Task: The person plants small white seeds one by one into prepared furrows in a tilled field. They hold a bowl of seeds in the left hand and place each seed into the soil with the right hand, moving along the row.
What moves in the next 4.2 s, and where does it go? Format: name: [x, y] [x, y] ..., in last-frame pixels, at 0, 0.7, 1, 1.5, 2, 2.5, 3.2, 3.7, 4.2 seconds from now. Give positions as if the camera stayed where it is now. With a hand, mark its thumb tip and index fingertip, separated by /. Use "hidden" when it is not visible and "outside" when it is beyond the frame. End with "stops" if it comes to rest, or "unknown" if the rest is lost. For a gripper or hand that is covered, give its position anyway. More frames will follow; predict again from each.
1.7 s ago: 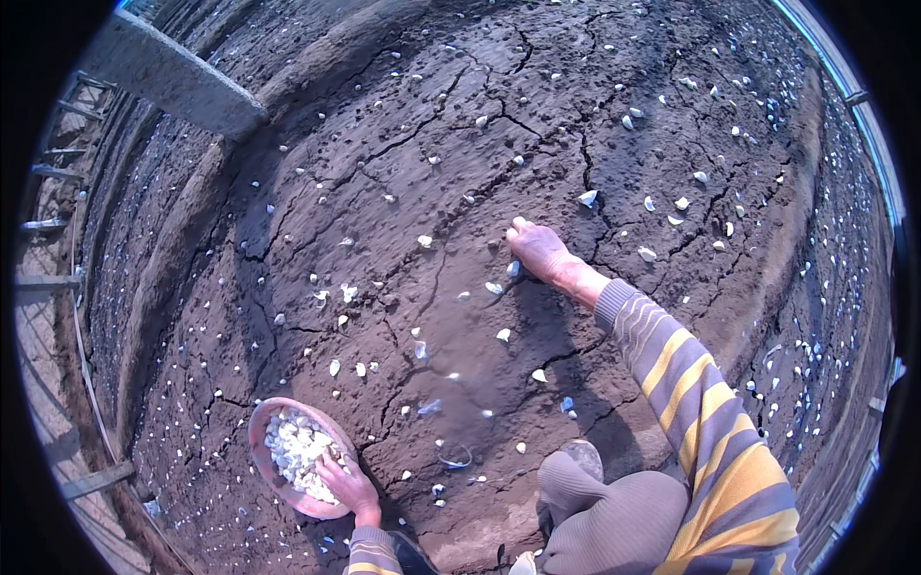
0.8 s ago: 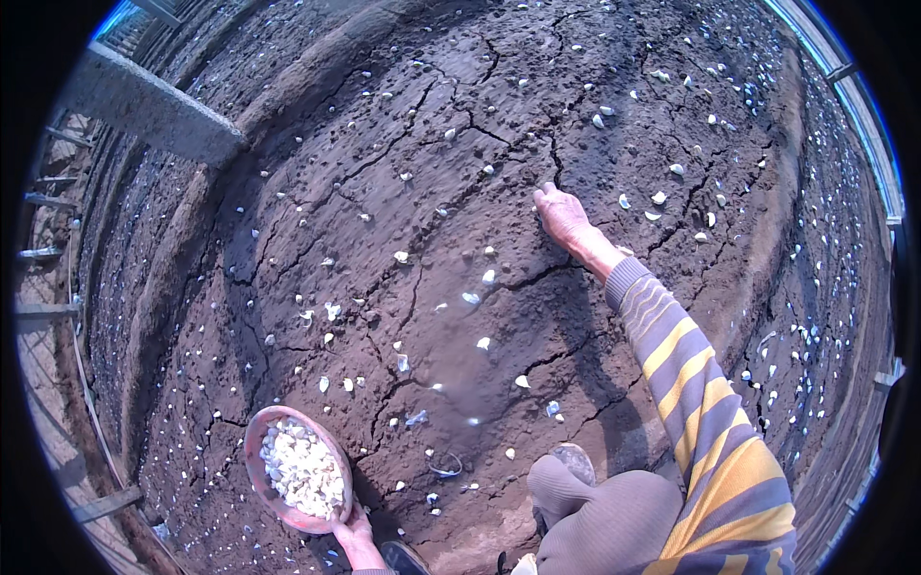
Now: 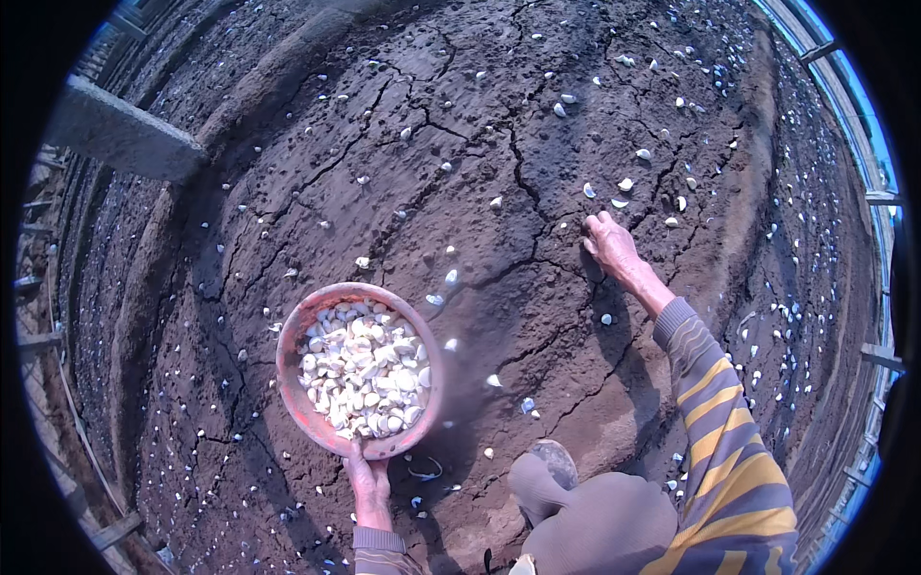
handful of garlic cloves: hidden hidden hidden hidden hidden [402, 363] [502, 405] hidden hidden
white garlic clove: hidden hidden hidden hidden hidden hidden [509, 403] [549, 342] [535, 337]
left hand: [352, 436]/[354, 426] [408, 394]/[383, 365] [404, 389]/[386, 367] [398, 394]/[386, 375] [323, 371]/[347, 355] [378, 367]/[403, 360] [507, 417]/[494, 401] [488, 414]/[486, 403] [485, 414]/[485, 406]
right hand: [588, 240]/[591, 229] [538, 294]/[541, 281] [511, 307]/[511, 301] [505, 303]/[504, 299] [603, 321]/[609, 311] [586, 367]/[584, 356] [521, 409]/[519, 398] [556, 345]/[558, 331] [544, 339]/[546, 333]

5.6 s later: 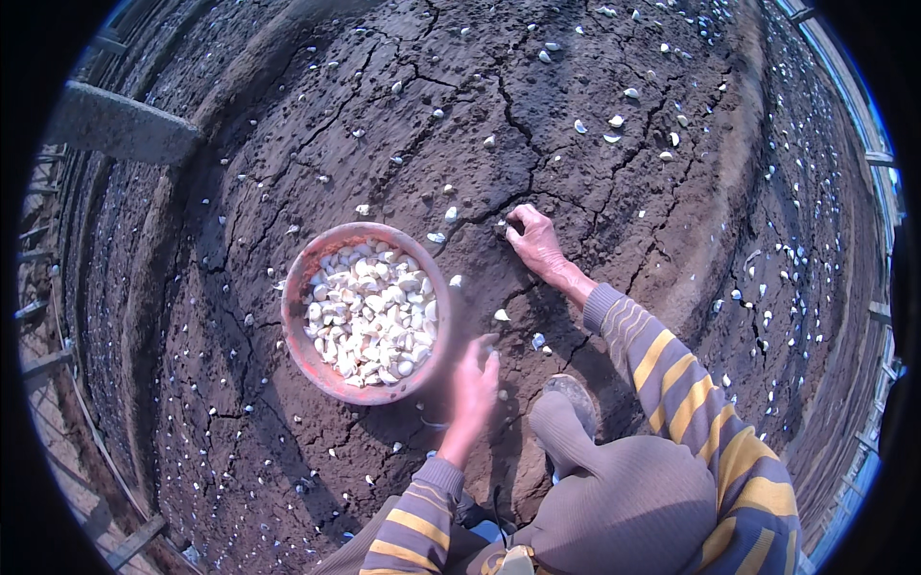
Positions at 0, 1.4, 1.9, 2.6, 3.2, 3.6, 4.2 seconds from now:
left hand: [495, 354]/[493, 337] [488, 331]/[482, 306] [425, 321]/[415, 303] [425, 320]/[415, 305] [424, 319]/[414, 304] [390, 315]/[388, 290] [423, 392]/[419, 348]
right hand: [507, 231]/[510, 221] [550, 279]/[551, 268] [540, 276]/[539, 269] [633, 255]/[632, 251] [625, 243]/[623, 243] [614, 243]/[618, 244] [748, 374]/[756, 369]

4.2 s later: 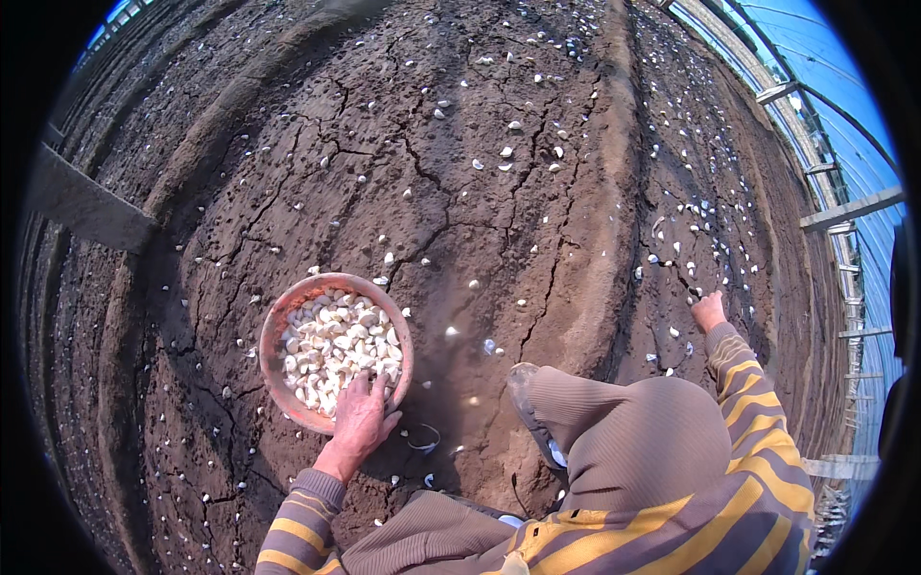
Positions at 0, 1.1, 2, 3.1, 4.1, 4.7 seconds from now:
handful of garlic cloves: hidden hidden hidden [514, 321] [483, 308] [474, 296]
left hand: [396, 418]/[381, 378] [371, 413]/[360, 399] [369, 412]/[355, 402] [507, 302]/[511, 301] [463, 303]/[470, 295] [473, 291]/[468, 286]
right hand: [679, 312]/[685, 306] [499, 162]/[495, 159] [439, 220]/[434, 221] [513, 288]/[505, 287] [484, 241]/[483, 238] [490, 264]/[480, 258]

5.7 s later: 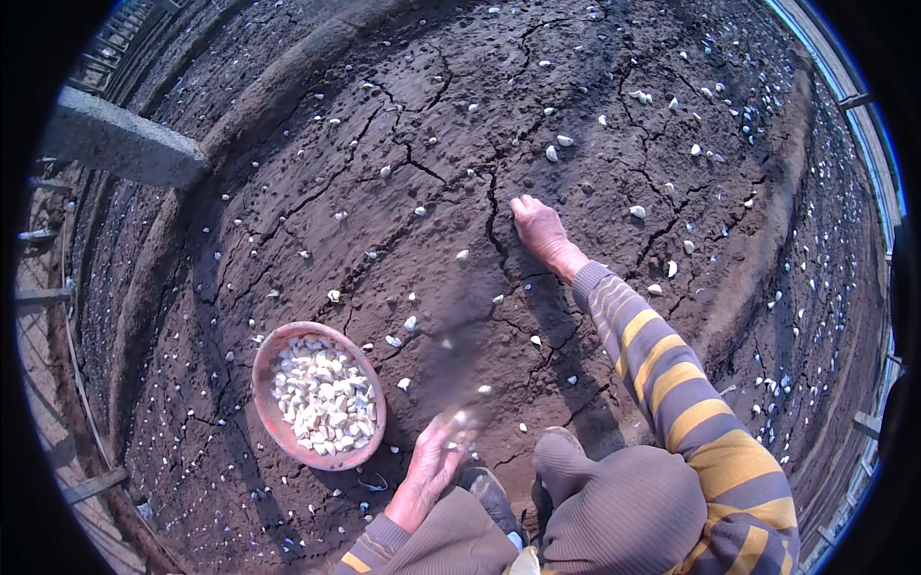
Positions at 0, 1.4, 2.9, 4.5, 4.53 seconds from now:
handful of garlic cloves: [459, 428] [500, 431] hidden hidden hidden
left hand: [453, 422]/[456, 409] [503, 409]/[512, 405] [499, 407]/[506, 404] [374, 399]/[371, 384] [359, 399]/[354, 384]
right hand: [518, 216]/[518, 211] [624, 343]/[627, 337] [591, 302]/[596, 296] [536, 258]/[544, 249] [538, 255]/[545, 247]

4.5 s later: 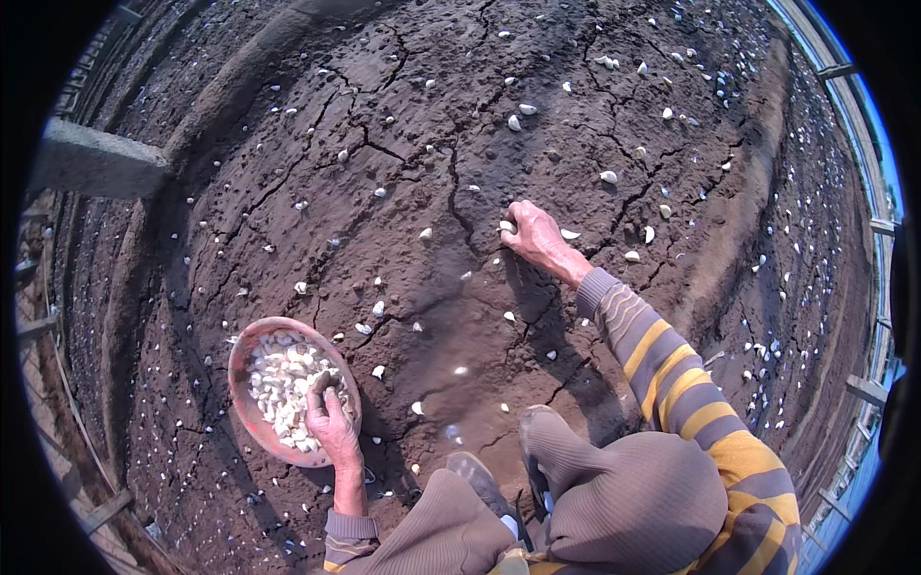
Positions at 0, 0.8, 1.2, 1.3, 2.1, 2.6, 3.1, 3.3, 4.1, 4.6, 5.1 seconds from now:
reddish bowl of garlic cloves: [295, 391] [304, 385] [398, 319] stops
handful of garlic cloves: hidden hidden hidden hidden hidden [404, 327] [360, 429] [354, 511] [527, 345] [575, 238] [580, 254]
white garlic clove: [514, 122] [514, 122] [514, 122] [514, 122] [514, 122] [514, 122] [513, 137] [513, 142] hidden hidden hidden
left hand: [335, 391]/[329, 376] [328, 450]/[323, 436] [378, 395]/[377, 387] [381, 387]/[382, 381] [441, 335]/[415, 298] [413, 326]/[401, 312] [324, 410]/[340, 402] [309, 498]/[326, 487] [501, 322]/[519, 321] [548, 216]/[568, 220] [569, 237]/[579, 236]
right hand: [508, 228]/[515, 219] [526, 231]/[530, 223] [525, 231]/[526, 226] [523, 233]/[523, 227] [769, 234]/[765, 217] [614, 180]/[613, 175] [516, 135]/[513, 130] [517, 148]/[515, 141] [519, 159]/[516, 156] [589, 211]/[573, 200] [588, 160]/[586, 150]

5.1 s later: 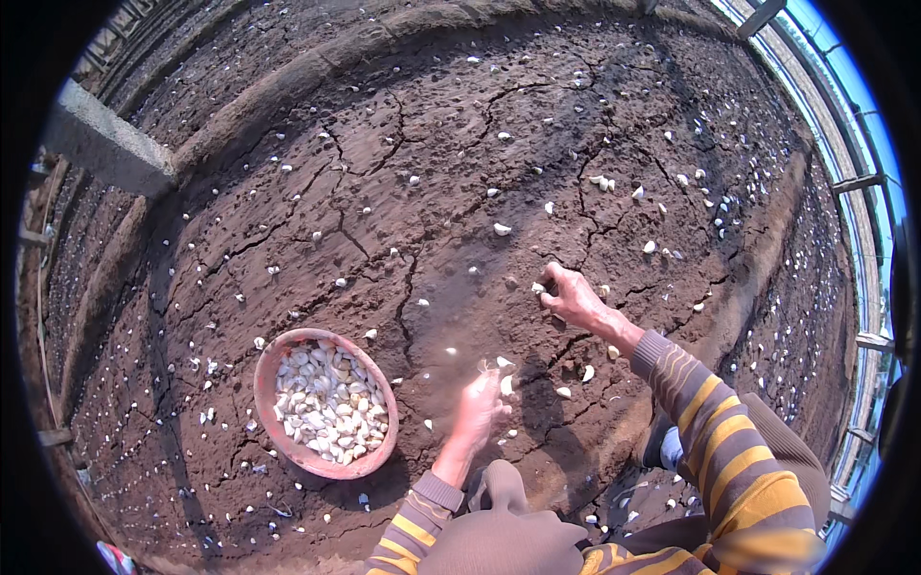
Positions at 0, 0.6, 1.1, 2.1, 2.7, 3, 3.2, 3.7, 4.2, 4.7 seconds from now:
handful of garlic cloves: [504, 388] [505, 392] [486, 406] [470, 406] [476, 406] [477, 404] [470, 405] [454, 404] [463, 405] [469, 402]
white garlic clove: hidden hidden hidden hidden hidden hidden hidden [545, 342] [524, 357] [525, 358]
left hand: [497, 372]/[510, 369] [495, 376]/[506, 373] [470, 389]/[482, 384] [455, 391]/[467, 385] [461, 390]/[472, 386] [461, 387]/[472, 381] [455, 388]/[467, 383] [439, 387]/[449, 380] [446, 388]/[458, 382] [453, 384]/[464, 379]
right hand: [541, 296]/[544, 284] [530, 242]/[527, 239] [510, 235]/[511, 226] [533, 318]/[537, 307] [563, 287]/[562, 285] [552, 285]/[551, 282] [587, 286]/[597, 276] [549, 347]/[554, 335] [532, 360]/[532, 354] [533, 362]/[537, 358]

